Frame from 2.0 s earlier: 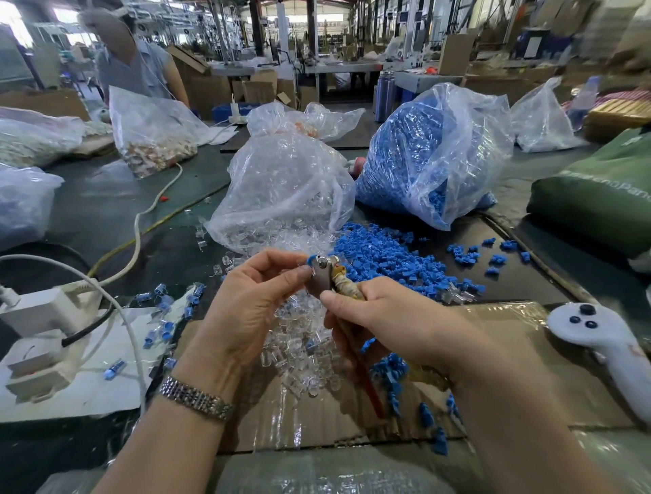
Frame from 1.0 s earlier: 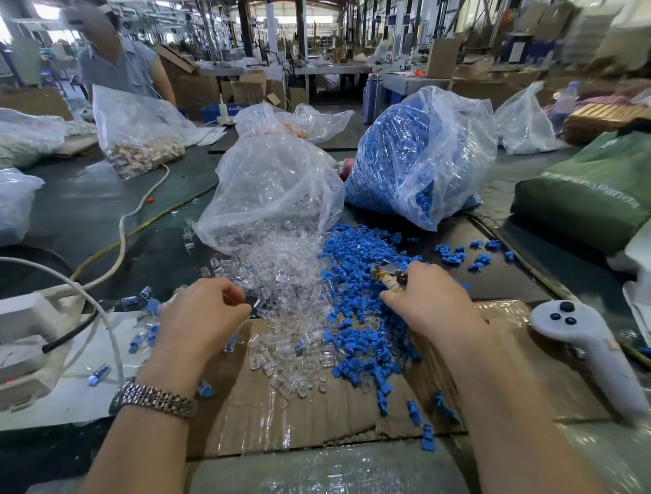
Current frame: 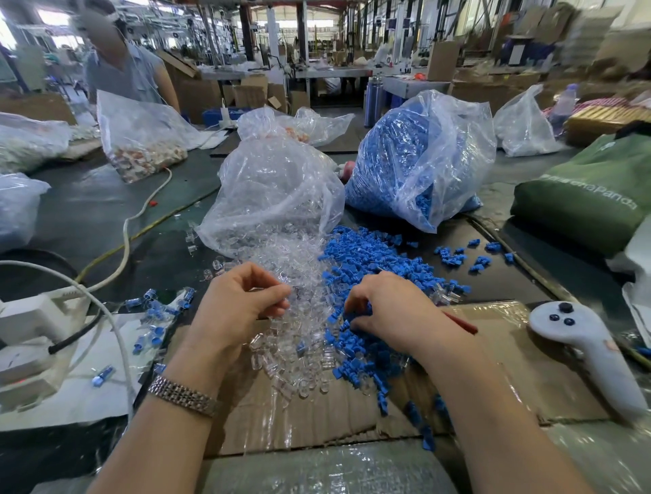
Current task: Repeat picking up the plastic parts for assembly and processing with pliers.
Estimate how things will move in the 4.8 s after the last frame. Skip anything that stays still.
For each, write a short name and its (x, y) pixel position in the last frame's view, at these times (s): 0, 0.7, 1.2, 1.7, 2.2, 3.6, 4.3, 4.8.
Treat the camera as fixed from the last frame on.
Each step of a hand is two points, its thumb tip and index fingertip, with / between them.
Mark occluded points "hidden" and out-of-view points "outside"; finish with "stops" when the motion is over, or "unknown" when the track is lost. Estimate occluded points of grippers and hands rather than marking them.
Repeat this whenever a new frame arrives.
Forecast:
pliers with red and taped handles: (460, 322) (460, 322) (460, 322) (460, 322) (390, 294) (333, 293) (347, 283) (386, 282)
small clear plastic part: (286, 294) (307, 285) (312, 282) (316, 288) (307, 278) (298, 268) hidden hidden
small blue plastic part: hidden hidden (326, 281) (323, 290) (316, 275) (302, 261) hidden hidden
left hand: (289, 293)/(277, 289) (305, 297)/(310, 280) (317, 296)/(320, 284) (318, 304)/(324, 288) (307, 292)/(313, 278) (298, 277)/(300, 262) (260, 269)/(257, 260) (256, 295)/(263, 292)
right hand: (345, 320)/(343, 309) (356, 281)/(349, 286) (335, 280)/(334, 275) (328, 289)/(330, 281) (388, 297)/(416, 298) (328, 302)/(320, 330) (333, 273)/(334, 306) (376, 288)/(406, 292)

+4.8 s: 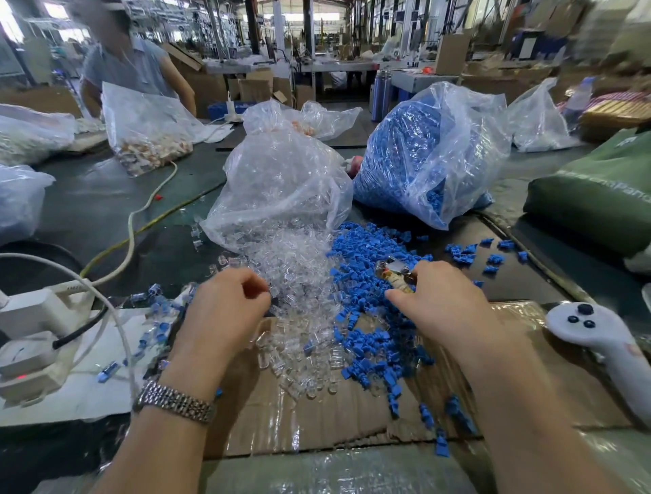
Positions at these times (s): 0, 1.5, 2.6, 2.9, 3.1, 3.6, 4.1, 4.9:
pliers with red and taped handles: (398, 280) (484, 327) (484, 327) (399, 292) (399, 298) (406, 264) (348, 295) (346, 293)
small clear plastic part: hidden (297, 281) (324, 283) (315, 275) (311, 272) (301, 264) stops
small blue plastic part: hidden hidden (333, 276) (323, 273) (319, 269) (305, 257) stops
left hand: (263, 291)/(270, 288) (296, 287)/(296, 280) (322, 294)/(329, 276) (314, 288)/(321, 271) (310, 285)/(315, 268) (299, 274)/(301, 258) (297, 267)/(300, 250) (300, 270)/(301, 252)
right hand: (386, 286)/(417, 291) (353, 297)/(355, 298) (338, 277)/(333, 263) (392, 303)/(425, 300) (392, 320)/(423, 316) (393, 283)/(396, 290) (347, 321)/(339, 335) (336, 302)/(349, 320)

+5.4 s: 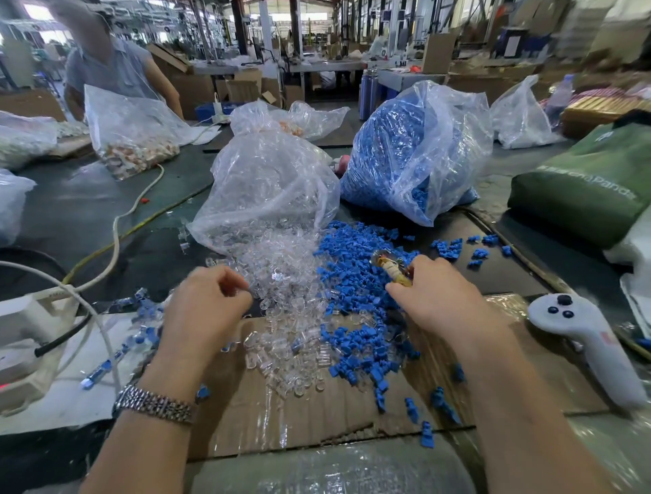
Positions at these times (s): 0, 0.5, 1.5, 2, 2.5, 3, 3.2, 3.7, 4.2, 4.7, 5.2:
pliers with red and taped handles: (397, 272) (388, 286) (424, 302) (450, 313) (450, 313) (388, 282) (388, 289) (381, 265) (338, 293) (332, 282) (392, 275)
small clear plastic part: hidden hidden (302, 285) (307, 278) (309, 284) (301, 276) (294, 271) (288, 262) (296, 269) (275, 256) hidden
small blue plastic part: hidden hidden (339, 267) (314, 281) (316, 284) (309, 274) (303, 270) (291, 255) (297, 262) (282, 252) hidden
left hand: (246, 292)/(247, 290) (273, 294)/(268, 297) (295, 296)/(290, 279) (309, 294)/(305, 265) (316, 297)/(320, 282) (302, 288)/(308, 278) (296, 284)/(302, 273) (284, 272)/(290, 258) (293, 277)/(301, 263) (278, 266)/(280, 255) (258, 314)/(269, 300)
right hand: (388, 281)/(411, 280) (377, 298)/(407, 283) (343, 261)/(342, 264) (319, 279)/(319, 282) (321, 284)/(321, 286) (378, 286)/(406, 268) (378, 309)/(409, 297) (357, 274)/(354, 294) (320, 311)/(324, 333) (315, 290)/(315, 318) (383, 287)/(405, 288)

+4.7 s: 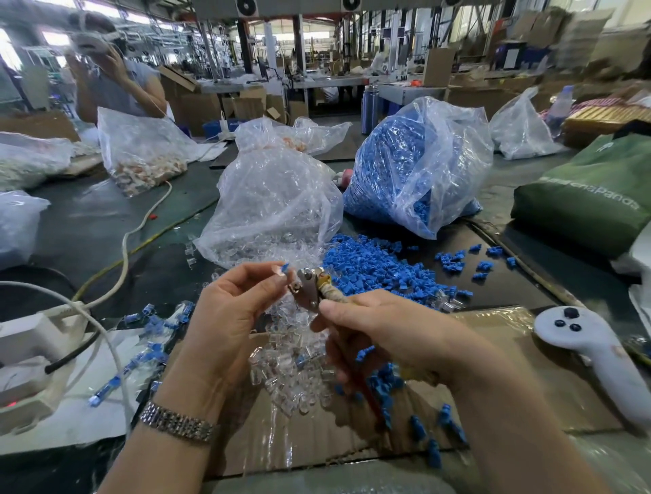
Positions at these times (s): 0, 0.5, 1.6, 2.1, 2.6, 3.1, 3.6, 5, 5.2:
pliers with red and taped handles: (334, 300) (395, 289) (377, 288) (462, 329) (462, 329) (462, 329) (462, 329) (348, 306) (340, 310)
small clear plastic part: hidden hidden hidden (302, 303) (306, 299) (310, 292) (309, 290) (294, 278) (296, 280)
small blue plastic part: hidden hidden hidden hidden hidden hidden (316, 292) (295, 270) (298, 273)
left hand: (282, 282)/(284, 271) (263, 330)/(273, 315) (284, 309)/(284, 295) (296, 312)/(302, 295) (299, 304)/(311, 295) (308, 305)/(319, 298) (311, 304)/(321, 290) (290, 288)/(292, 271) (295, 290)/(297, 275)
right hand: (318, 306)/(318, 334) (387, 301)/(409, 302) (369, 314)/(372, 310) (357, 314)/(361, 305) (363, 303)/(363, 306) (330, 283)/(330, 283) (321, 288)/(320, 288) (334, 315)/(326, 337) (327, 323)/(325, 344)

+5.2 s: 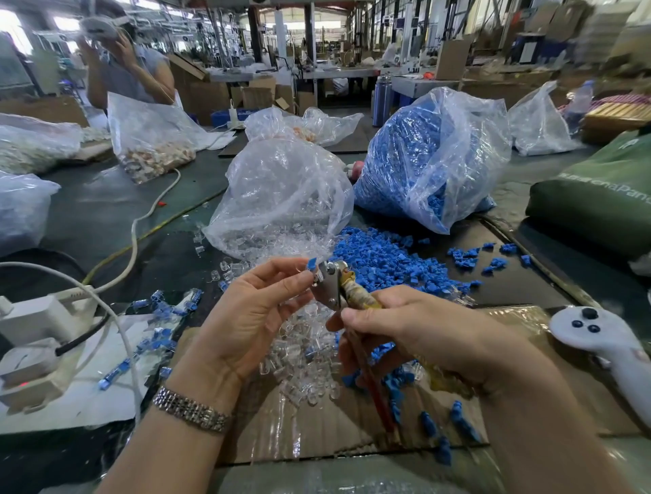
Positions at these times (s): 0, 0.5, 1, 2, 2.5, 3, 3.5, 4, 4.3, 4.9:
pliers with red and taped handles: (356, 303) (356, 304) (369, 292) (400, 293) (488, 338) stops
small blue plastic part: (311, 264) (315, 274) (257, 264) hidden hidden hidden hidden hidden hidden hidden
small clear plastic part: hidden hidden hidden hidden hidden (301, 288) (307, 289) (325, 287) (327, 290) (329, 297)
small blue plastic part: hidden hidden hidden hidden hidden hidden hidden (336, 279) (335, 288) (333, 301)
left hand: (308, 281)/(310, 266) (315, 285)/(321, 271) (261, 273)/(260, 262) (302, 311)/(294, 298) (294, 318)/(291, 315) (301, 298)/(300, 287) (304, 292)/(304, 286) (315, 297)/(327, 279) (321, 293)/(333, 288) (333, 314)/(335, 297)
right hand: (341, 315)/(337, 337) (329, 307)/(335, 341) (352, 282)/(347, 314) (377, 303)/(402, 277) (370, 305)/(364, 305) (382, 306)/(371, 306) (361, 282)/(360, 281) (347, 286)/(340, 276) (344, 290)/(338, 281) (341, 298)/(335, 291)

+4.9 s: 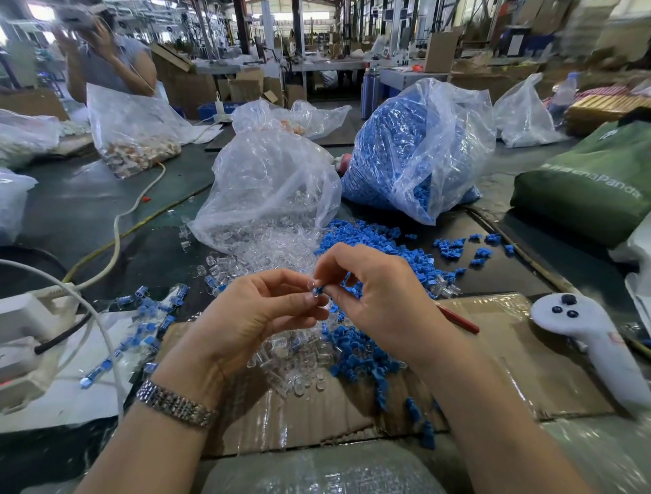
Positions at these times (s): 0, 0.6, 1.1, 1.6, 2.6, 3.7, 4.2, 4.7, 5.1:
pliers with red and taped handles: (457, 319) (457, 319) (395, 269) (330, 297) (372, 263) (463, 302) stops
small clear plastic part: (313, 288) (307, 281) (298, 269) (293, 262) (218, 272) hidden hidden hidden hidden
small blue plastic part: (317, 291) (316, 279) (300, 262) (294, 254) (225, 268) hidden hidden hidden hidden
left hand: (317, 304)/(320, 288) (310, 296)/(314, 284) (296, 277)/(298, 264) (293, 270)/(293, 253) (224, 276)/(222, 266) (292, 306)/(291, 305) (289, 309)/(283, 310) (298, 292)/(300, 274) (308, 294)/(315, 278)
right hand: (326, 289)/(318, 282) (369, 272)/(381, 247) (390, 283)/(407, 298) (321, 309)/(330, 336) (349, 267)/(358, 290) (355, 292)/(353, 290) (357, 275)/(354, 274) (335, 268)/(335, 265) (327, 271)/(327, 268)

